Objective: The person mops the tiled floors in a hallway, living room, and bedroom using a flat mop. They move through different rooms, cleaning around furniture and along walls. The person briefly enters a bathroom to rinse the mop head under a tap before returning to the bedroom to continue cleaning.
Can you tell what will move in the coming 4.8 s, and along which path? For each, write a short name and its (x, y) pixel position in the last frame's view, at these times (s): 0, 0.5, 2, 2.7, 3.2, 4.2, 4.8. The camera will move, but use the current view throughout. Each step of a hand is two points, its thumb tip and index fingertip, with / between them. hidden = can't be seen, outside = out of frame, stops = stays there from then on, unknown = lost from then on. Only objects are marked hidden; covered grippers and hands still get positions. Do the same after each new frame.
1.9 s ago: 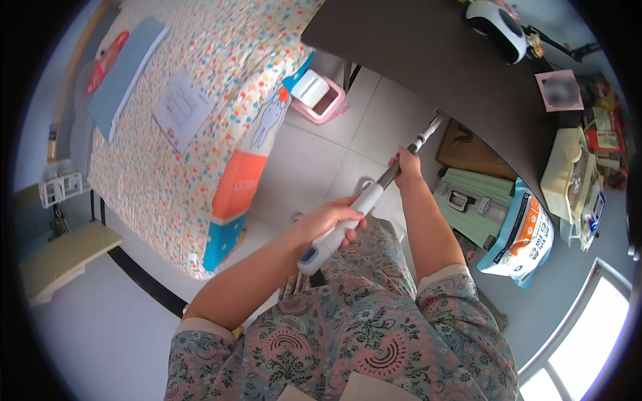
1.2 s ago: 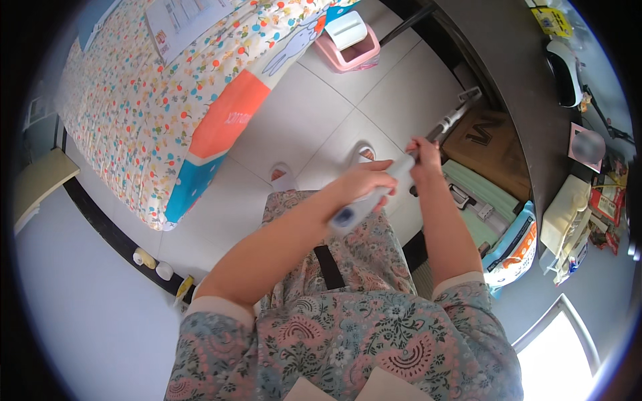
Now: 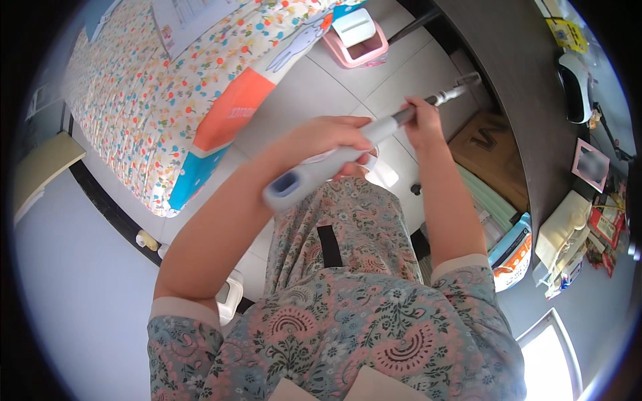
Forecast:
white flat mop with metal pole: (405, 115) (321, 160) (344, 352) (248, 334) (186, 351) (224, 359) (204, 298)
small pink bin with white lid: (356, 39) (356, 39) (356, 39) (356, 39) (356, 39) (376, 64) (371, 59)
left hand: (368, 143)/(376, 137) (251, 228)/(271, 196) unknown
right hand: (407, 97)/(420, 99) (327, 134)/(359, 129) (319, 242)/(326, 236) (250, 232)/(256, 229) (183, 204)/(199, 204) (221, 194)/(244, 203) (244, 105)/(252, 110)

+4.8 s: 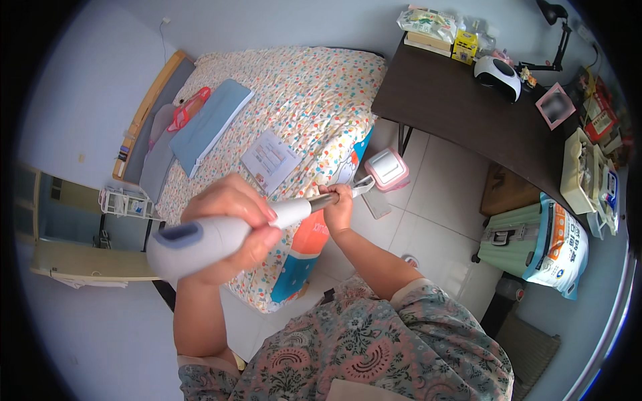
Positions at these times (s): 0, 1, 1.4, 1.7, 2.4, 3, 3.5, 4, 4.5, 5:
white flat mop with metal pole: (319, 203) (310, 188) (307, 180) (297, 174) (289, 164) (286, 162) (304, 168) (292, 163) (291, 153) (350, 123)
left hand: (275, 236)/(258, 226) (255, 186)/(243, 177) (284, 158)/(276, 162) (273, 152)/(261, 155) (261, 142)/(249, 142) (258, 139)/(245, 138) (268, 147)/(258, 147) (229, 150)/(224, 135) (239, 134)/(225, 129) (334, 118)/(329, 113)
right hand: (324, 191)/(328, 192) (314, 191)/(316, 184) (312, 189)/(316, 181) (307, 186)/(312, 178) (303, 179)/(306, 168) (299, 176)/(301, 167) (320, 184)/(323, 172) (324, 180)/(324, 169) (321, 170)/(319, 161) (367, 131)/(368, 120)

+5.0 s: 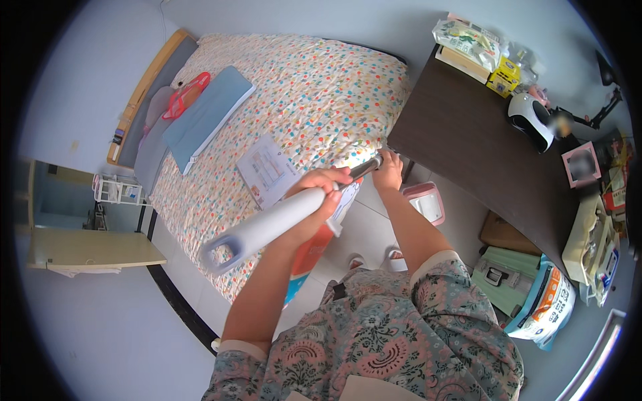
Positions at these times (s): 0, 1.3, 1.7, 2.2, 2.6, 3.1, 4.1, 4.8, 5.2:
white flat mop with metal pole: (359, 171) (350, 238) (350, 256) (364, 218) (355, 235) (335, 272) (300, 295) (295, 325) (270, 361)
left hand: (342, 196)/(336, 191) (300, 308)/(297, 299) (320, 335)/(321, 333) (343, 290)/(346, 283) (319, 325)/(324, 317) (287, 372)/(290, 367) (246, 368)/(245, 361) (263, 385)/(256, 376) outside
right hand: (377, 165)/(380, 152) (364, 193)/(365, 194) (367, 201)/(363, 202) (372, 179)/(373, 181) (369, 194)/(368, 197) (351, 224)/(348, 224) (307, 257)/(333, 240) (323, 287)/(311, 276) (298, 326)/(291, 324)

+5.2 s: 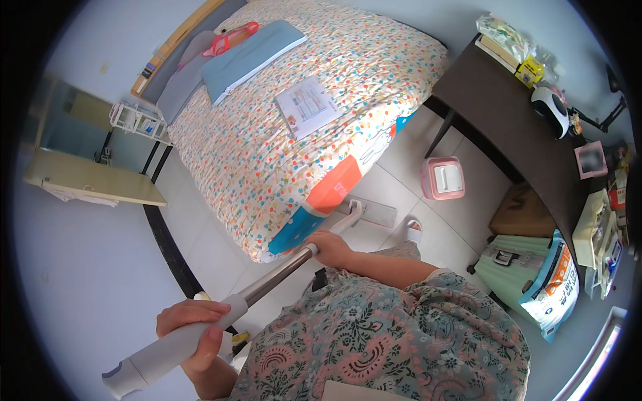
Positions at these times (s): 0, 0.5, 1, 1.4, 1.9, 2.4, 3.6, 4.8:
white flat mop with metal pole: (288, 269) (332, 215) (285, 255) (347, 247) (470, 242) (457, 231) (415, 222) (429, 211)
small pink bin with white lid: (443, 178) (443, 178) (443, 178) (443, 178) (443, 178) (442, 178) (419, 178) (418, 175)
left hand: (220, 331)/(213, 314) (289, 257)/(280, 247) (203, 300)/(201, 289) (262, 291)/(266, 273) (490, 285)/(501, 274) (476, 289)/(485, 280) (433, 295)/(444, 280) (449, 245)/(448, 236)
right hand: (316, 251)/(309, 248) (352, 206)/(347, 200) (317, 245)/(313, 242) (375, 244)/(374, 236) (467, 230)/(466, 227) (450, 215)/(448, 213) (409, 207)/(405, 202) (424, 202)/(420, 198)

